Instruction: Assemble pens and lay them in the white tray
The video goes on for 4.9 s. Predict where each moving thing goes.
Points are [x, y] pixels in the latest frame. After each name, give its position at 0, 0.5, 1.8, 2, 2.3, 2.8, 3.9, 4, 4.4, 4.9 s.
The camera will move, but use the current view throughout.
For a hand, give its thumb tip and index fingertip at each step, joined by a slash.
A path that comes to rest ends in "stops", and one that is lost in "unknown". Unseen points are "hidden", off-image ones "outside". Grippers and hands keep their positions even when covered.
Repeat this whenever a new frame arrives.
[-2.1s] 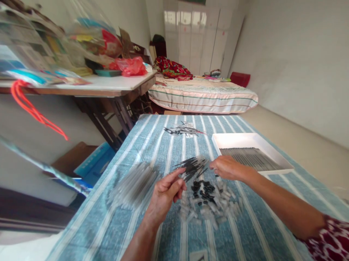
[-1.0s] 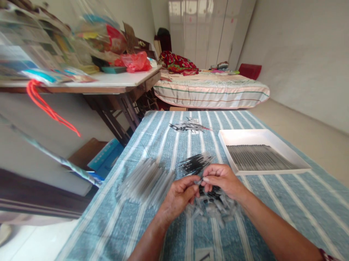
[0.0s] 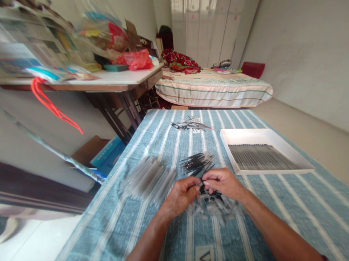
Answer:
translucent gray pen: [198, 184] [199, 187] [198, 187] [199, 187] [200, 187] [200, 186] [192, 180] [191, 182] [189, 185] [187, 182]
left hand: [201, 188]/[204, 188] [201, 189]/[205, 192] [202, 191]/[204, 192] [201, 191]/[204, 192] [202, 192]/[203, 193] [202, 191]/[204, 193] [195, 178]/[193, 184] [195, 177]/[193, 183] [192, 174]/[187, 178] [190, 174]/[186, 176]
right hand: [204, 183]/[203, 183] [204, 184]/[205, 186] [201, 185]/[206, 190] [202, 182]/[209, 191] [202, 182]/[209, 191] [203, 183]/[209, 190] [215, 180]/[219, 188] [213, 184]/[216, 191] [217, 191]/[218, 195] [221, 204]/[222, 207]

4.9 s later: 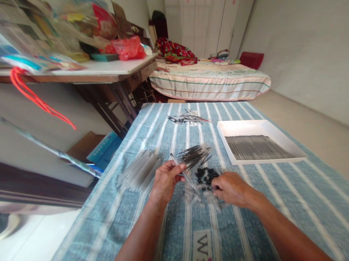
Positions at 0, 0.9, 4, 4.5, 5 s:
translucent gray pen: [183, 173] [188, 173] [278, 146] hidden hidden
translucent pen cap: [213, 188] [204, 188] hidden hidden hidden
left hand: [185, 165]/[182, 168] [189, 167]/[187, 167] [187, 164]/[185, 167] [175, 165]/[175, 167] [170, 172]/[169, 174]
right hand: [216, 192]/[217, 195] [204, 189]/[204, 193] [278, 147]/[283, 149] [260, 148]/[262, 152] [218, 166]/[222, 173]

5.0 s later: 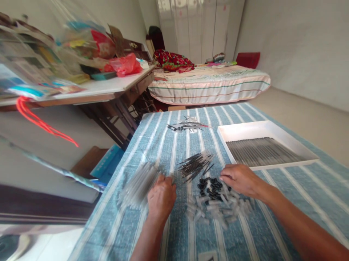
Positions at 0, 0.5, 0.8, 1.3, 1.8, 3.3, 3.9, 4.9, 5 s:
translucent gray pen: hidden [172, 177] [179, 180] [184, 181] [186, 186] [185, 183] [194, 192] [199, 198] [200, 198]
small black pen plug: hidden hidden hidden hidden hidden [205, 185] [205, 185] [204, 194] hidden
left hand: [172, 185]/[171, 187] [173, 182]/[173, 188] [183, 181]/[182, 183] [190, 187]/[191, 185] [192, 189]/[194, 189] [189, 186]/[188, 182] [200, 197]/[201, 194] [202, 203]/[203, 204] [202, 203]/[203, 204]
right hand: [221, 177]/[226, 184] [225, 178]/[229, 184] [221, 178]/[225, 183] [214, 171]/[212, 172] [214, 172]/[211, 172] [210, 191]/[213, 193] [208, 191]/[209, 187] [206, 198]/[208, 197] [206, 198]/[208, 198]

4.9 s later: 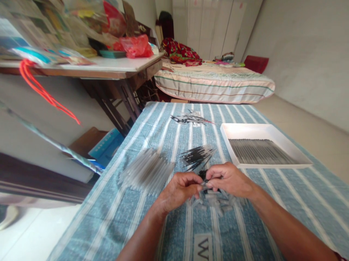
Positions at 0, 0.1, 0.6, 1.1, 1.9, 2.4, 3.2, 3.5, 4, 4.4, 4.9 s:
translucent gray pen: [201, 184] [201, 184] [202, 185] [202, 185] [203, 185] [203, 186] [203, 185] [196, 177] [186, 185] [187, 180] [188, 177]
left hand: [203, 188]/[204, 190] [203, 188]/[204, 190] [204, 188]/[205, 190] [205, 189]/[205, 191] [206, 190]/[207, 191] [206, 189]/[206, 191] [205, 191]/[203, 193] [200, 180]/[196, 181] [195, 172]/[189, 177] [192, 168]/[187, 173] [188, 164]/[185, 167]
right hand: [207, 185]/[209, 184] [207, 185]/[209, 185] [206, 183]/[212, 190] [207, 185]/[209, 188] [206, 185]/[211, 190] [207, 184]/[212, 192] [206, 181]/[213, 189] [211, 186]/[211, 188] [213, 185]/[214, 189] [214, 190]/[215, 195] [217, 190]/[213, 189]

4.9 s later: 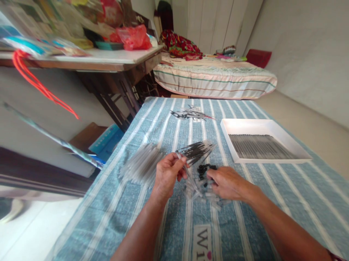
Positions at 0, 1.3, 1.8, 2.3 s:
translucent gray pen: [187, 171] [184, 164] [187, 166] [191, 167]
left hand: [187, 158]/[184, 161] [178, 154]/[176, 157] [179, 155]/[177, 158] [184, 157]/[181, 159]
right hand: [215, 184]/[212, 183] [208, 180]/[211, 178] [202, 182]/[207, 180] [204, 178]/[203, 179]

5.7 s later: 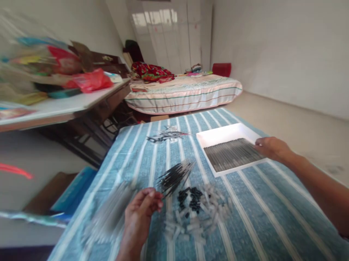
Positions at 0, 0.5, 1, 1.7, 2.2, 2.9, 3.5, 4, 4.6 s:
translucent gray pen barrel: hidden hidden hidden [144, 205] [160, 211] [163, 204] [165, 201] [168, 208] [169, 206]
black ink refill: hidden hidden hidden hidden [176, 189] [169, 187] hidden hidden hidden
left hand: [157, 193]/[155, 192] [141, 202]/[142, 201] [146, 211]/[147, 216] [149, 215]/[153, 215] [165, 215]/[165, 218] [166, 211]/[165, 208] [166, 211]/[168, 194] [170, 215]/[174, 199] [170, 212]/[173, 199]
right hand: [253, 147]/[256, 150] [214, 185]/[215, 191] [193, 183]/[196, 186] [194, 183]/[195, 186] [189, 188]/[186, 188] [174, 200]/[175, 199] [197, 200]/[201, 201] [199, 200]/[200, 202] [192, 204]/[192, 208]

